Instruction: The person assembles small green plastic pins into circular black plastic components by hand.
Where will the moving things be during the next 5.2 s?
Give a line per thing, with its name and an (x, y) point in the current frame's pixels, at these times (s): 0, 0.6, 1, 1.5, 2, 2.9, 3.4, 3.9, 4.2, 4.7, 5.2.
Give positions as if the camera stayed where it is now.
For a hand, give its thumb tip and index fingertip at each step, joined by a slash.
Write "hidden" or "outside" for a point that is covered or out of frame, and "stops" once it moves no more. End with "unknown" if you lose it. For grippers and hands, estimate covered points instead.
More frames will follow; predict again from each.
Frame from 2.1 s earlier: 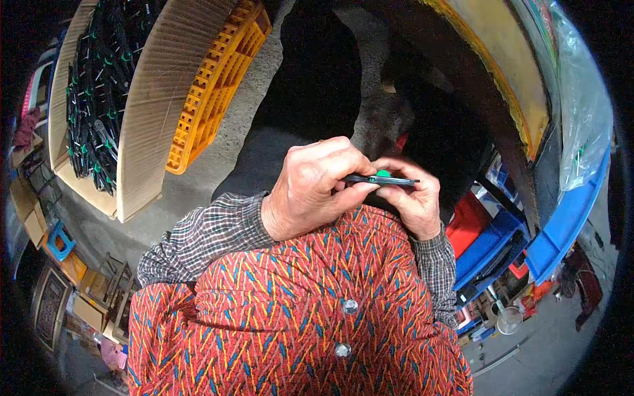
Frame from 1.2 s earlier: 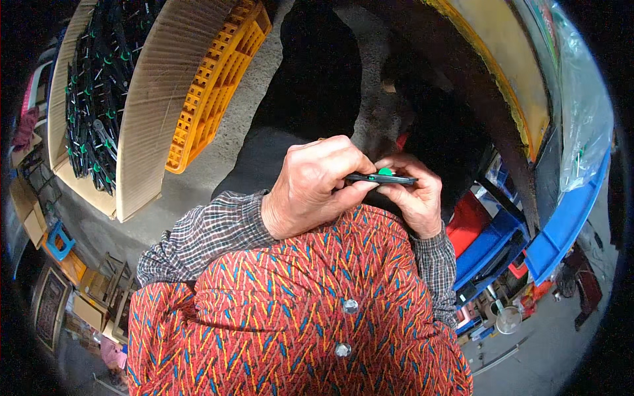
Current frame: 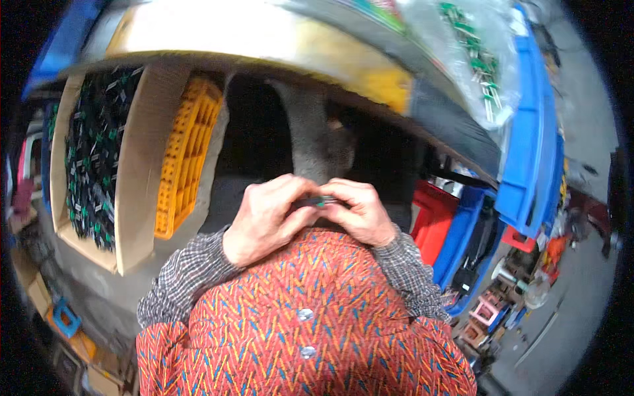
black plastic lever arm: (309, 202) (323, 199) (340, 213) (342, 212) (340, 213) (336, 206) (337, 195) stops
metal pin with green wheel: (322, 202) (341, 212) (358, 228) (359, 226) (363, 226) (364, 216) (365, 202) stops
black plastic lever arm: hidden hidden hidden (523, 191) (549, 205) (416, 210) (404, 201) (404, 202) (402, 202) (398, 204) (395, 209)
left hand: (311, 210)/(314, 193) (333, 211)/(341, 203) (356, 236)/(358, 219) (359, 236)/(362, 220) (362, 235)/(365, 218) (362, 228)/(365, 209) (364, 212)/(366, 197) (367, 209)/(371, 195) (366, 212)/(365, 195) (362, 211)/(361, 197) (364, 210)/(364, 193)
right hand: (321, 209)/(315, 199) (417, 218)/(426, 198) (538, 196)/(538, 193) (521, 191)/(524, 192) (541, 213)/(543, 205) (411, 218)/(408, 202) (400, 212)/(398, 196) (395, 212)/(396, 197) (393, 211)/(393, 198) (385, 207)/(392, 195) (389, 204)/(392, 194)

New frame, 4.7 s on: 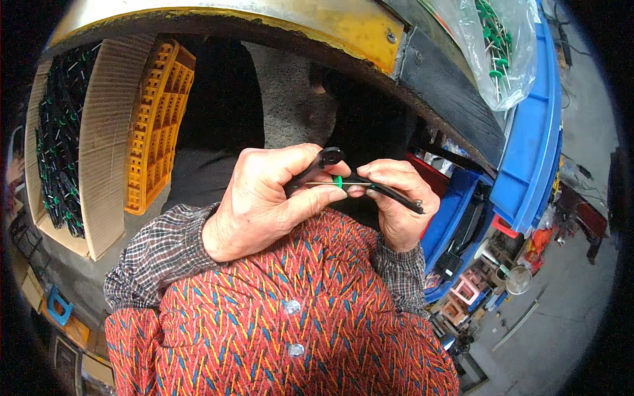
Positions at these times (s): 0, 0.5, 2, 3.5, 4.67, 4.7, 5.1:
black plastic lever arm: (305, 175) (308, 174) (310, 172) (311, 179) (292, 165) (286, 159) (276, 146)
metal pin with green wheel: (339, 182) (339, 182) (327, 180) (327, 178) (317, 163) (313, 164) (309, 154)
black plastic lever arm: (378, 188) (375, 193) (358, 177) (356, 184) (343, 155) (345, 151) (344, 148)
left hand: (333, 195)/(333, 177) (335, 193)/(337, 173) (320, 187)/(327, 170) (314, 190)/(326, 177) (304, 172)/(313, 159) (304, 170)/(310, 157) (305, 162)/(310, 150)
right hand: (363, 190)/(372, 176) (369, 185)/(372, 176) (355, 181)/(354, 172) (365, 172)/(346, 156) (338, 163)/(334, 170) (337, 164)/(335, 168) (336, 162)/(336, 158)

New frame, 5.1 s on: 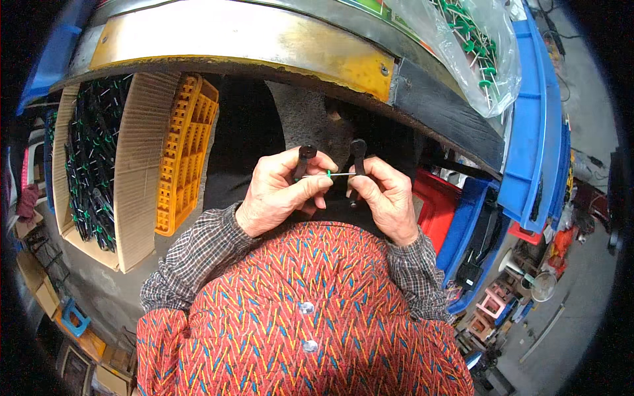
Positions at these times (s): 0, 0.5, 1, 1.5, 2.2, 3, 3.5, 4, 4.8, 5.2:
black plastic lever arm: (300, 169) (300, 165) (300, 169) (300, 177) (294, 174) (289, 170) (287, 170) (285, 171) stops
black plastic lever arm: (359, 168) (351, 161) (351, 148) (359, 148) (353, 144) (336, 141) (331, 143) (329, 143) stops
left hand: (326, 182)/(329, 172) (318, 166)/(329, 159) (320, 160)/(334, 138) (330, 175)/(338, 125) (333, 170)/(341, 125) (328, 160)/(333, 117) (323, 153)/(329, 123) (318, 152)/(325, 122) unknown
right hand: (352, 180)/(352, 178) (355, 169)/(345, 174) (311, 217)/(368, 136) (325, 197)/(367, 143) (315, 199)/(363, 136) (308, 202)/(347, 138) (306, 206)/(343, 136) (303, 206)/(340, 139) (301, 206)/(336, 142) (301, 206)/(336, 143)

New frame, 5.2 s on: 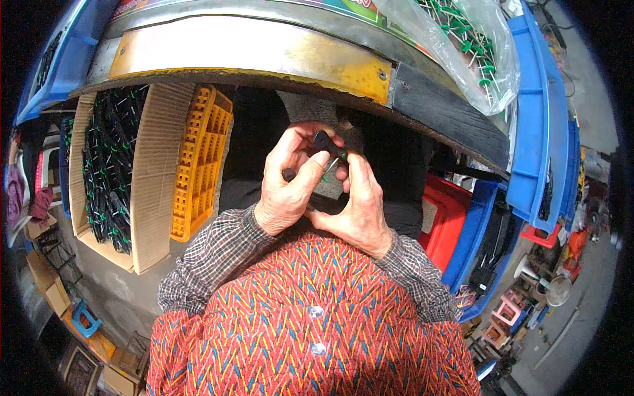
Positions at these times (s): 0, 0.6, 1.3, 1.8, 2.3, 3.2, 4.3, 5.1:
black plastic lever arm: (290, 176) (288, 178) (291, 175) (305, 184) (318, 192) (306, 195) stops
metal pin with green wheel: (326, 174) (325, 175) hidden hidden (329, 179) (313, 188) stops
black plastic lever arm: (333, 149) (330, 151) (315, 163) (318, 166) (321, 169) (318, 184) stops
left hand: (324, 156)/(328, 129) (324, 158)/(324, 135) (332, 160)/(315, 148) (333, 167)/(317, 158) (316, 174)/(312, 141) (303, 161)/(312, 156) stops

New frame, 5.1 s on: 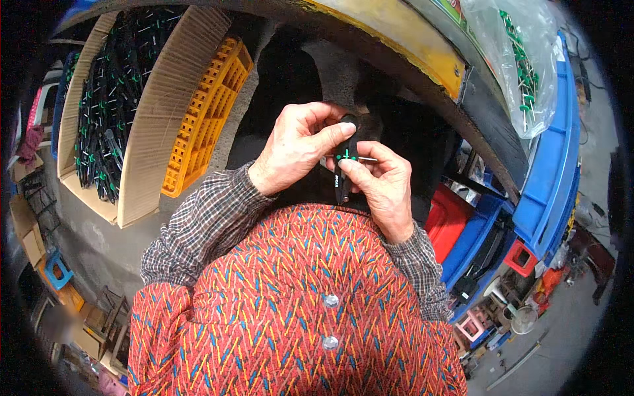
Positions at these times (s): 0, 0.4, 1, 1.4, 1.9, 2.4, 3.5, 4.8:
black plastic lever arm: (338, 166) (337, 162) (282, 130) (130, 94) hidden hidden hidden hidden
metal pin with green wheel: (347, 156) (345, 154) (292, 121) (137, 82) hidden hidden hidden hidden
black plastic lever arm: (352, 155) (350, 153) (295, 125) (137, 87) hidden hidden hidden hidden
left hand: (351, 129)/(352, 127) (350, 126)/(352, 121) (291, 93)/(292, 82) (127, 62)/(126, 54) (94, 58)/(94, 54) (119, 23)/(123, 17) unknown
right hand: (344, 164)/(341, 150) (344, 168)/(347, 148) (358, 161)/(354, 151) (353, 156)/(349, 152) (347, 154)/(343, 153) (346, 155)/(344, 157) (339, 148)/(338, 152) (420, 165)/(426, 153)

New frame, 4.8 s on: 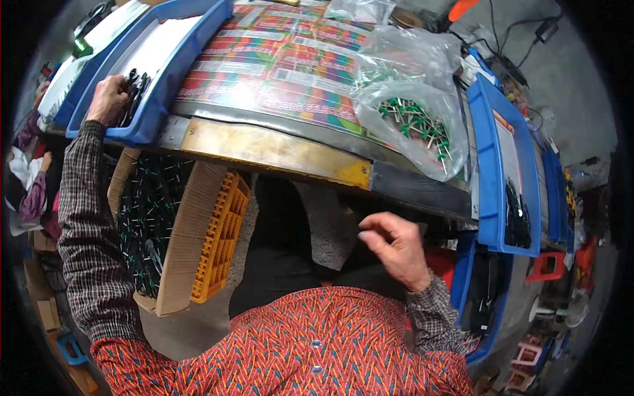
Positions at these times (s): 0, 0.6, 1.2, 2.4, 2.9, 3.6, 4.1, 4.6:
black plastic lever arm: hidden (111, 71) (251, 163) (313, 227) (315, 230) (315, 233) (316, 235) (308, 236)
metal pin with green wheel: hidden hidden (436, 160) (343, 239) (343, 240) (342, 242) (342, 246) (339, 252)
left hand: (122, 93)/(124, 86) (116, 75)/(114, 71) (257, 171)/(254, 166) (321, 236)/(319, 240) (323, 240)/(319, 241) (323, 241)/(321, 242) (322, 241)/(320, 244) (311, 245)/(313, 237)
right hand: (364, 234)/(367, 226) (435, 161)/(443, 161) (437, 166)/(440, 163) (356, 238)/(356, 244) (353, 243)/(357, 245) (352, 243)/(352, 247) (340, 254)/(342, 242) (335, 258)/(339, 253)

